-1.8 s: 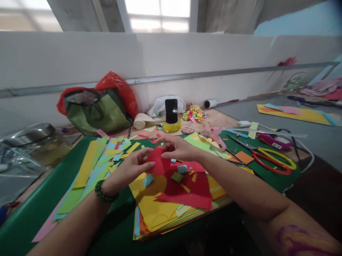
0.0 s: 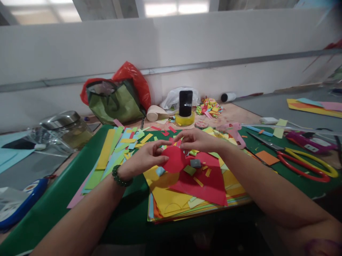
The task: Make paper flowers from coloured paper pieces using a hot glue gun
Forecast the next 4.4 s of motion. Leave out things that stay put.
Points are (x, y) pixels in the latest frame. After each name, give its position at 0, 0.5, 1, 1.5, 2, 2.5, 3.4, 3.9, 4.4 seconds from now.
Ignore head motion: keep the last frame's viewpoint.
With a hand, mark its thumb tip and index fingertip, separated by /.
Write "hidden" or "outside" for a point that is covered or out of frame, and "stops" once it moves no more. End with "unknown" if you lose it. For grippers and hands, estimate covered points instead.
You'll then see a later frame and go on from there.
red paper circle: (174, 159) (171, 170) (179, 179) (181, 183) stops
pink hot glue gun: (232, 129) (232, 129) (232, 129) (232, 129) (239, 124) (235, 141) (224, 186) (235, 168) (224, 167)
left hand: (172, 160)/(174, 148) (179, 181)/(180, 185) (192, 203)/(187, 187) (190, 240)/(191, 193) (190, 234)/(189, 194) (193, 237)/(190, 195) (192, 235)/(190, 197) stops
right hand: (181, 148)/(174, 144) (188, 137)/(183, 138) (187, 153)/(187, 154) (235, 160)/(244, 165) (228, 129)/(236, 132) unknown

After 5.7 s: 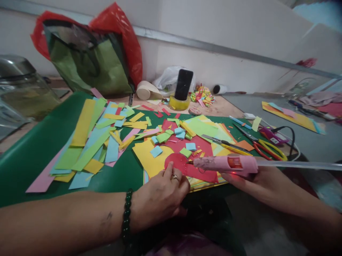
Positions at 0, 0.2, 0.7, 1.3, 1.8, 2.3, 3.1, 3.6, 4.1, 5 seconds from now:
pink hot glue gun: (231, 164) (213, 167) (253, 110) (227, 118) stops
folded blue paper petal: (191, 146) (191, 146) (191, 146) (191, 146) (190, 147) (198, 140) (189, 167) stops
short yellow paper strip: (187, 129) (187, 129) (187, 129) (187, 129) (187, 129) (192, 130) (189, 147) stops
left hand: (184, 211)/(182, 181) (184, 210)/(182, 178) (181, 208)/(180, 179) (182, 211)/(181, 180) (182, 211)/(181, 180) (182, 209)/(183, 178) (183, 206)/(183, 173) (180, 207)/(184, 170) (183, 205)/(181, 174) (182, 205)/(181, 174)
right hand: (218, 173)/(206, 166) (209, 177)/(197, 170) (238, 114)/(242, 122) (224, 125)/(233, 132) (192, 145)/(195, 147) (196, 142)/(201, 143) (188, 161)/(195, 166) (190, 162)/(196, 168) (199, 171)/(189, 169) (194, 174)/(190, 173)

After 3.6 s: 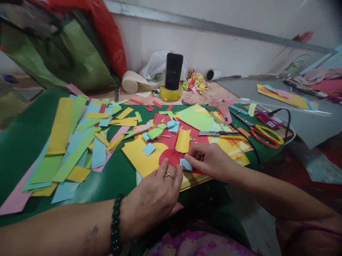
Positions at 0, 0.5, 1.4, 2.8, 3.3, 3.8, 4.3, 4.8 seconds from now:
short yellow paper strip: (183, 141) (183, 141) (183, 141) (183, 141) (183, 141) (183, 141) (183, 141) (210, 70)
left hand: (179, 203)/(180, 165) (182, 202)/(177, 170) stops
right hand: (186, 157)/(192, 163) (195, 166)/(185, 166) (190, 170)/(186, 169) (194, 169)/(185, 168) (189, 171)/(190, 170) (196, 169)/(183, 169) (198, 153)/(188, 155) (219, 74)/(214, 80)

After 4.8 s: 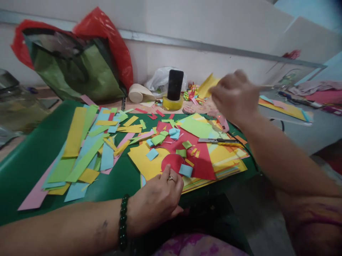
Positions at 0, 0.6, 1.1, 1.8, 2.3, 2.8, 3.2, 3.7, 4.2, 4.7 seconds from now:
pink hot glue gun: (219, 117) (219, 117) (219, 117) (219, 117) (219, 117) (221, 115) (255, 113) (205, 158) (202, 157) (199, 152)
short yellow paper strip: (207, 85) (183, 114) stops
folded green paper petal: (181, 153) (181, 153) (181, 153) (181, 143) stops
left hand: (178, 209)/(178, 176) (180, 209)/(179, 177) (179, 208)/(176, 178) (178, 205)/(171, 181) (179, 205)/(171, 176) (176, 205)/(172, 172) stops
right hand: (214, 89)/(211, 94) (198, 139)/(193, 143) (192, 171)/(183, 174) (186, 143)/(185, 144) (226, 131)/(235, 136) (217, 122)/(222, 124) (231, 123)/(229, 122) (201, 170)/(198, 168) (199, 170)/(199, 170) (196, 165)/(195, 163)

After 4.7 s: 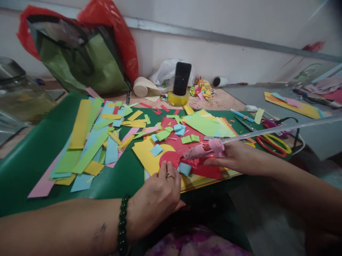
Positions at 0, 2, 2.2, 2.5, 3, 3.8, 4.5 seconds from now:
pink hot glue gun: (206, 150) hidden (217, 157) (210, 157) (261, 104) (229, 115) (229, 115)

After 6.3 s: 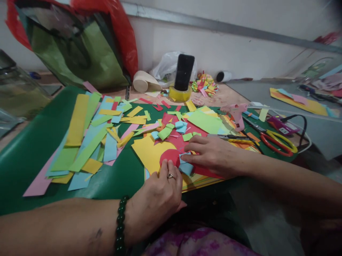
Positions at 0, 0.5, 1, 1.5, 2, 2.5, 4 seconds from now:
folded blue paper petal: (184, 158) (184, 159) (184, 160) (184, 159) (184, 159) (184, 160) (184, 168)
left hand: (182, 202)/(178, 167) (182, 201)/(178, 167) (182, 201)/(178, 167) (183, 202)/(178, 167) (182, 202)/(178, 166) (181, 202)/(177, 167) (191, 217)/(173, 170)
right hand: (192, 161)/(183, 160) (190, 162)/(186, 161) (191, 161)/(184, 160) (187, 161)/(185, 162) (188, 161)/(185, 162) (187, 161)/(184, 163) (191, 145)/(178, 142)

